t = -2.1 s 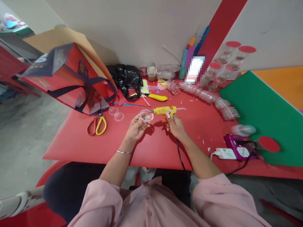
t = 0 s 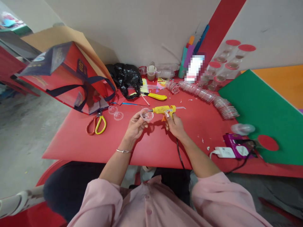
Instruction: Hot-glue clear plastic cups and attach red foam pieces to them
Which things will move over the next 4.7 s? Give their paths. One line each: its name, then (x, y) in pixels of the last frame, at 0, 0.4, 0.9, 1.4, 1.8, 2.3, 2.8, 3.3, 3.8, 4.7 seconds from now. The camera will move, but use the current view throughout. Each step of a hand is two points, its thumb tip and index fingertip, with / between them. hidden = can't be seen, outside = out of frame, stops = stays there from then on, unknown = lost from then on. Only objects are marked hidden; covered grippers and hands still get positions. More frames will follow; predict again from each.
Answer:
left hand: (144, 118)/(145, 112) (144, 117)/(143, 111) (144, 118)/(144, 111) (145, 117)/(145, 112) (143, 116)/(140, 110) (142, 116)/(139, 110) (143, 118)/(144, 112) (144, 116)/(144, 112) (142, 117)/(142, 111) (146, 119)/(146, 113)

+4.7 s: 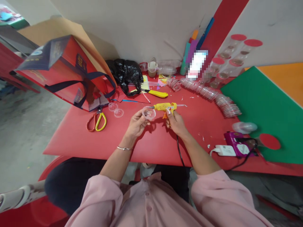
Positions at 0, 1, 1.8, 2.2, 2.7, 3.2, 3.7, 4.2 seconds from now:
clear plastic cup: (149, 114) (157, 117) (160, 123) (160, 125) (161, 124) (155, 118) (154, 116) (143, 111)
left hand: (147, 116)/(146, 110) (160, 123)/(156, 112) (161, 128)/(160, 118) (160, 129)/(163, 121) (161, 129)/(163, 118) (154, 123)/(154, 113) (152, 120)/(153, 111) (139, 109)/(143, 109)
right hand: (167, 111)/(167, 116) (164, 117)/(163, 115) (164, 119)/(165, 118) (163, 120)/(166, 122) (167, 116)/(167, 120) (170, 113)/(166, 117) (172, 111)/(167, 112) (172, 112)/(173, 110)

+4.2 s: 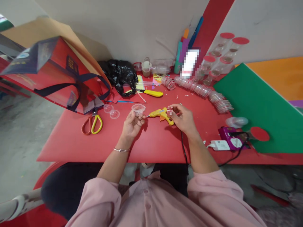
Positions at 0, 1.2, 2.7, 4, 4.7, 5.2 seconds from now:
yellow hot glue gun: (160, 113) (162, 114) (163, 108) stops
clear plastic cup: (139, 111) (132, 111) (142, 112) (143, 114) (142, 114) (145, 117)
left hand: (135, 110)/(139, 109) (127, 109)/(132, 107) (141, 117)/(141, 109) (140, 118)/(144, 111) (139, 118)/(144, 112) (141, 120)/(147, 114)
right hand: (167, 110)/(168, 109) (165, 118)/(172, 122) (161, 119)/(163, 115) (163, 116)/(164, 113) stops

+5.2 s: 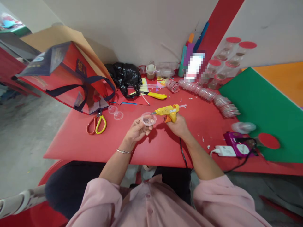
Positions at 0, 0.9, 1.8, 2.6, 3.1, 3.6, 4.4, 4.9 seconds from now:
clear plastic cup: (149, 120) (145, 116) (150, 120) (148, 118) (144, 115) (150, 120) (146, 115) (159, 122)
left hand: (144, 123)/(150, 117) (145, 120)/(147, 112) (147, 123)/(150, 115) (146, 122)/(148, 114) (145, 120)/(146, 112) (146, 123)/(151, 116) (146, 119)/(142, 110) (159, 128)/(155, 117)
right hand: (166, 119)/(167, 117) (166, 120)/(167, 117) (167, 119)/(167, 116) (167, 120)/(167, 117) (166, 120)/(166, 118) (167, 119)/(167, 117) (169, 115)/(173, 109) (165, 119)/(164, 117)

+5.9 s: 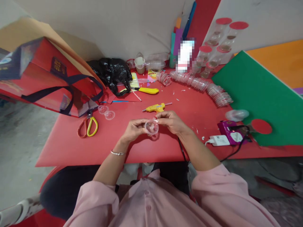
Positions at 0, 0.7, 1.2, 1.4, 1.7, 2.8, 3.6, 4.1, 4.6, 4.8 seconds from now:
clear plastic cup: (151, 127) (147, 118) (144, 117) (142, 116) (137, 113) (144, 119) (144, 121) (148, 120) (146, 123) (147, 123)
left hand: (151, 131)/(152, 122) (145, 125)/(144, 111) (146, 124)/(139, 115) (144, 123)/(138, 111) (141, 119)/(136, 108) (148, 121)/(143, 116) (148, 122)/(146, 115) (150, 125)/(146, 113) (148, 120)/(146, 115) (146, 118)/(146, 116)
right hand: (154, 121)/(155, 120) (157, 111)/(157, 110) (156, 112)/(157, 110) (157, 111)/(159, 109) (156, 112)/(161, 108) (158, 110)/(158, 109) (158, 112)/(153, 116) (149, 120)/(150, 112) (148, 124)/(145, 115) (148, 125)/(143, 115)

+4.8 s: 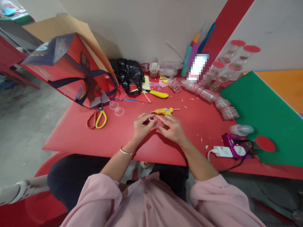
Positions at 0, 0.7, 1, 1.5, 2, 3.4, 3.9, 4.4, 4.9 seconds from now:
left hand: (157, 119)/(156, 116) (156, 119)/(157, 119) (155, 119)/(157, 121) (154, 119)/(155, 117) (153, 118)/(156, 117) (155, 119)/(158, 118) (153, 117)/(153, 121) (157, 122)/(157, 125) (159, 124)/(158, 123)
right hand: (157, 125)/(154, 115) (157, 127)/(154, 114) (157, 128)/(154, 115) (155, 128)/(154, 116) (155, 129)/(153, 117) (159, 121)/(159, 115) (157, 124)/(161, 123) (158, 124)/(158, 125) (159, 120)/(161, 123)

